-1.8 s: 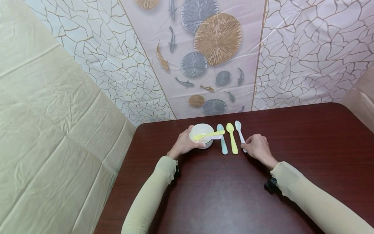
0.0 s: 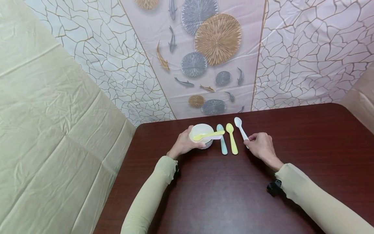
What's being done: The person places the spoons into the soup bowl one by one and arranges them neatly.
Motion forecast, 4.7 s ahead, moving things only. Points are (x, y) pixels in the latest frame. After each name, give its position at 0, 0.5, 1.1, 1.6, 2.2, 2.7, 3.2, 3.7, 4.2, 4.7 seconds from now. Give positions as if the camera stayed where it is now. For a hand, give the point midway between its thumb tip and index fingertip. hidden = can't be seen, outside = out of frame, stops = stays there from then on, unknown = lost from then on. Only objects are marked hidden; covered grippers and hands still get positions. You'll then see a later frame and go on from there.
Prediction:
white plastic spoon: (243, 133) (243, 130) (243, 129) (243, 127) (241, 125) (238, 123) (234, 122) (230, 123) (226, 123) (222, 124)
right hand: (249, 141) (251, 138) (251, 136) (252, 133) (252, 129) (251, 126) (248, 125) (245, 125) (243, 125) (239, 124)

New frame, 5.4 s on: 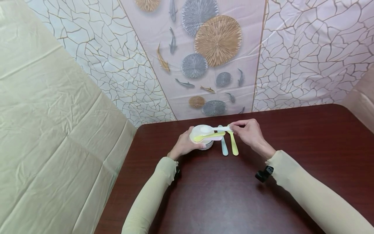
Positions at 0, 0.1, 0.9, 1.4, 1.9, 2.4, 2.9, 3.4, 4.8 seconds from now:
white plastic spoon: (217, 129) (216, 129) (213, 130) (212, 131) (211, 131) (209, 132) stops
right hand: (233, 126) (233, 126) (228, 126) (227, 126) (225, 126) stops

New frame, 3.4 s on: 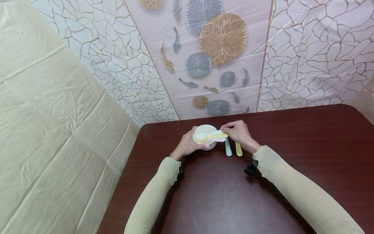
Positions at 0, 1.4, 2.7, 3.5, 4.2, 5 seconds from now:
right hand: (225, 128) (226, 128) (232, 128) (238, 129) (241, 132) (244, 136)

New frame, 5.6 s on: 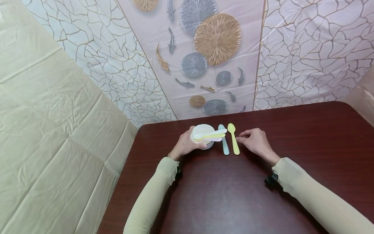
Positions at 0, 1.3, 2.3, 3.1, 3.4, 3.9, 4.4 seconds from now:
right hand: (241, 138) (240, 144) (239, 147) (238, 148) stops

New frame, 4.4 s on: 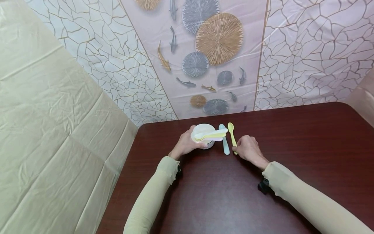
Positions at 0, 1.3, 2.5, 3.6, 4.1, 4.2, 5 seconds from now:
yellow plastic spoon: (233, 138) (234, 138) (235, 135) (238, 132) (238, 131) (238, 131) (239, 127)
right hand: (238, 150) (238, 147) (241, 143) (245, 137) (247, 135) (247, 135) (249, 131)

